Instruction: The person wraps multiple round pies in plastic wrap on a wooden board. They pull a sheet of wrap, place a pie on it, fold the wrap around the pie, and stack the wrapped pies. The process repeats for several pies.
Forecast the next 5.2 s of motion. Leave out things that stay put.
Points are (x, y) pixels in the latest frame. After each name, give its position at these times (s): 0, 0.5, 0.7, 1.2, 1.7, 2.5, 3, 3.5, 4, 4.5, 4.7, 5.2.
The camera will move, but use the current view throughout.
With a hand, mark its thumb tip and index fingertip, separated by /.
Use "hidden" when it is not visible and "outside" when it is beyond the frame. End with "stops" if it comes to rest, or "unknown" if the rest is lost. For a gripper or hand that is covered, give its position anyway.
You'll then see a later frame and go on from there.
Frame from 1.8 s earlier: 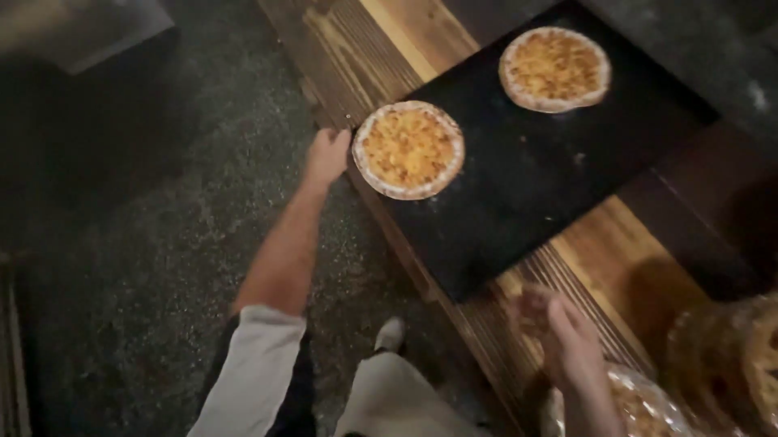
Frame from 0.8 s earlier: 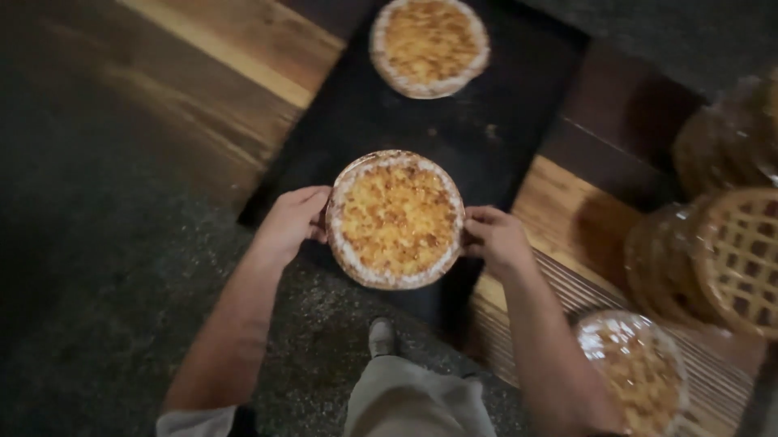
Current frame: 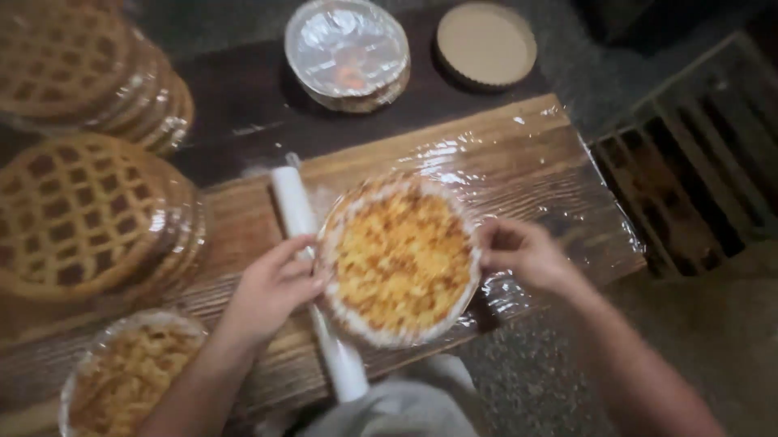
crumb-topped pie in foil tin: (399, 260) (454, 234) (451, 242) stops
roll of plastic wrap: (317, 285) (317, 285) (317, 285) (317, 285) (317, 285) (317, 285) (317, 285) (317, 285) (317, 285) (264, 289) (261, 310) (229, 307)
sheet of clear plastic wrap: (498, 182) (498, 182) (498, 182) (498, 182) (498, 182) (470, 177) (491, 190) (494, 193) (485, 194) (406, 210) stops
left hand: (326, 280)/(320, 236) (406, 236)/(413, 233) (413, 247)/(417, 249) (435, 286)/(436, 245) (446, 295)/(446, 243) (445, 294)/(450, 240) (447, 292)/(451, 245) (450, 289)/(453, 243) (447, 282)/(447, 237) (314, 280)/(303, 249) (285, 295)/(280, 268) (252, 304)/(241, 264)
right hand: (477, 261)/(477, 241) (513, 203)/(514, 204) (509, 220)/(509, 222) (470, 215)/(470, 194) (464, 214)/(466, 202) (479, 195)/(475, 197) (500, 221)/(498, 224) (510, 222)/(509, 230) (510, 213)/(503, 200) (394, 199)/(404, 205) (294, 200)/(307, 196) (275, 193)/(286, 188)

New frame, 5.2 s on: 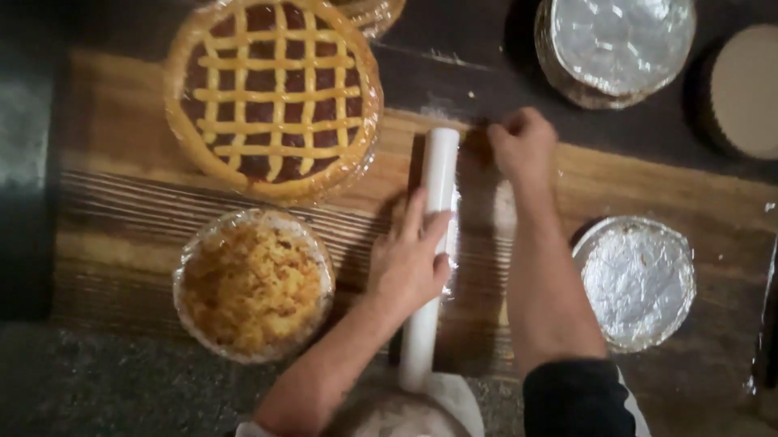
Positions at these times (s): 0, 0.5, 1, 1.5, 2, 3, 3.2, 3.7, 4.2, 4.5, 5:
roll of plastic wrap: (429, 257) (431, 257) (414, 253) (417, 250) (427, 248) (406, 233) stops
sheet of clear plastic wrap: (608, 212) (608, 212) (608, 212) (608, 212) (608, 212) (532, 252) (531, 248) (554, 264) (692, 293) (664, 293) (641, 298)
left hand: (444, 260)/(450, 215) (445, 246)/(431, 181) (437, 234)/(421, 184) (439, 233)/(425, 180) (445, 236)/(424, 182) (455, 189)/(490, 159) (448, 187)/(487, 157) (535, 307)/(557, 269) (660, 196)/(647, 190) (662, 218)/(650, 206) (772, 202)/(763, 191)
right hand: (491, 133)/(502, 131) (503, 196)/(508, 192) (480, 157)/(481, 161) (486, 309)/(492, 303) (532, 139)/(535, 127) (431, 316)/(430, 276) (449, 396)/(449, 386) (518, 359)/(519, 368) (666, 408)/(682, 410) (619, 380)/(635, 371) (777, 406)/(768, 398)

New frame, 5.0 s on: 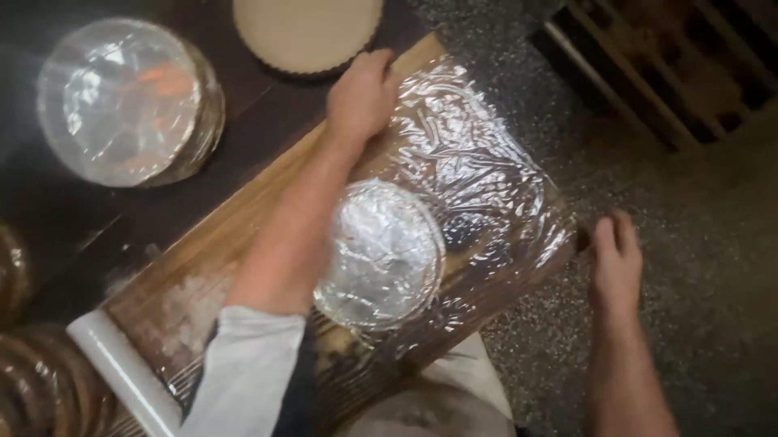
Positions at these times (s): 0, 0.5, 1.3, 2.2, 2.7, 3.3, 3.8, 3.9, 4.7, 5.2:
sheet of clear plastic wrap: (462, 200) (460, 206) (386, 247) (387, 256) (392, 261) (430, 293) (436, 295) (427, 298) (418, 296) (394, 262)
left hand: (393, 76)/(391, 65) (419, 70)/(424, 52) (273, 218)/(285, 207) (305, 200)/(300, 189) (327, 212)/(331, 193) (417, 291)/(365, 223) (421, 298)/(366, 221) (420, 298)/(367, 221) (388, 353)/(387, 346) (355, 273)/(332, 267)
right hand: (593, 226)/(594, 217) (579, 268)/(574, 269) (433, 235)/(437, 230) (352, 236)/(337, 225) (353, 235)/(342, 226) (456, 279)/(464, 278) (463, 290)/(472, 305) (440, 285)/(450, 304) (383, 253)/(375, 251) (380, 296)/(386, 226)

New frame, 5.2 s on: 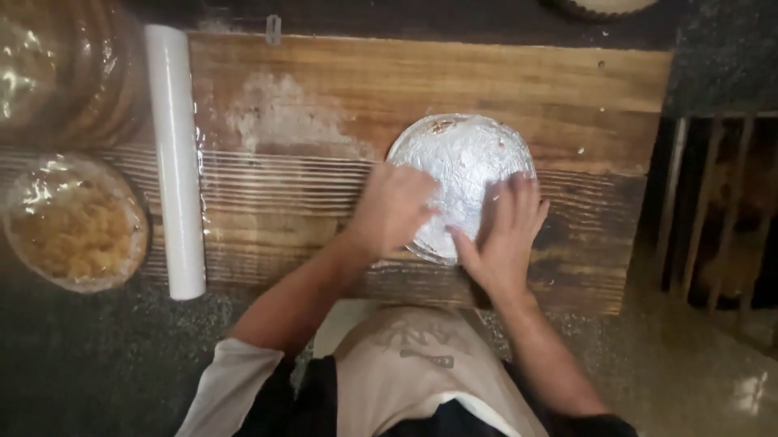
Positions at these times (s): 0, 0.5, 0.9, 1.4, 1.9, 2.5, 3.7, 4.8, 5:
crumb-topped pie in foil tin: (459, 187) (487, 212) (361, 236) (89, 236) (69, 225) stops
roll of plastic wrap: (176, 161) (176, 161) (176, 161) (176, 161) (176, 161) (168, 169) (392, 181) (593, 188) (583, 185)
sheet of clear plastic wrap: hidden hidden hidden hidden hidden hidden (451, 202) (637, 198) (630, 188)
left hand: (441, 193)/(426, 173) (468, 233)/(460, 193) (263, 228)/(275, 186) (27, 311)/(46, 293) (35, 298)/(66, 304) (203, 278)/(160, 273) (463, 293)/(461, 314) (602, 209)/(603, 157) (583, 211)/(602, 161)
right hand: (445, 227)/(502, 178) (513, 226)/(552, 179) (444, 193)/(434, 150) (55, 216)/(56, 184) (7, 195)/outside (158, 23)/(172, 11) (477, 94)/(474, 91) (766, 87)/(774, 65) (738, 99)/(725, 71)

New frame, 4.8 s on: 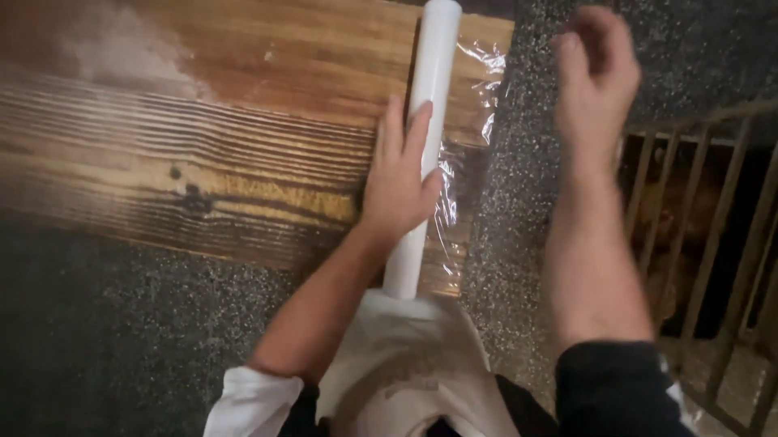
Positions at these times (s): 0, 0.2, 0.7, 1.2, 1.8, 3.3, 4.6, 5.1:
roll of plastic wrap: (422, 148) (413, 143) (284, 131) (195, 109) (154, 42) (62, 54) hidden outside
sheet of clear plastic wrap: (468, 164) (462, 153) (386, 144) (351, 144) (351, 143) (351, 153) hidden hidden
left hand: (438, 175)/(430, 115) (421, 177)/(430, 119) (174, 140)/(150, 123) (229, 141)/(197, 98) (159, 113)/(124, 73) (70, 128)/(39, 104) outside outside
right hand: (566, 41)/(571, 17) (530, 47)/(523, 19) (493, 61)/(503, 38) (477, 48)/(488, 31) (489, 54)/(493, 38) (568, 104)/(536, 59) (237, 217)/(231, 204) outside

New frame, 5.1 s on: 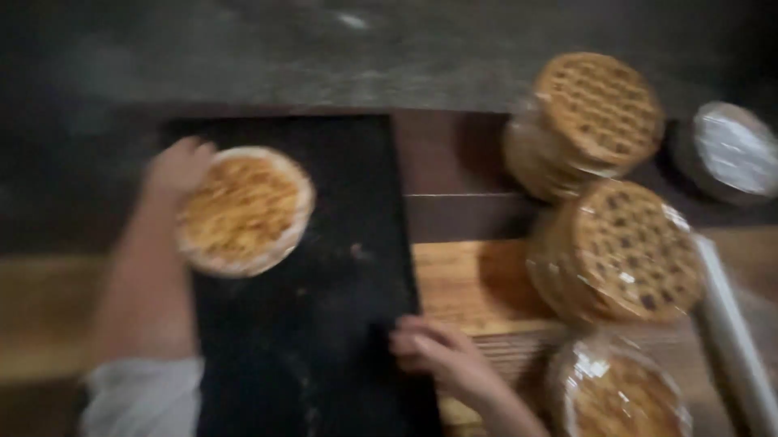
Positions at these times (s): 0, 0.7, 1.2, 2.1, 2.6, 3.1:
crumb-topped pie in foil tin: (244, 211) (353, 219) (397, 264) outside (628, 35) (629, 44)
left hand: (210, 141)/(202, 146) (294, 147)/(287, 155) (283, 245)/(303, 208) (602, 13)/outside (604, 56)/(597, 62) (428, 140)/(421, 142)
right hand: (417, 329)/(404, 314) (441, 269)/(430, 255) (516, 318)/(521, 289) outside (685, 24)/(689, 18) (710, 45)/(682, 50)

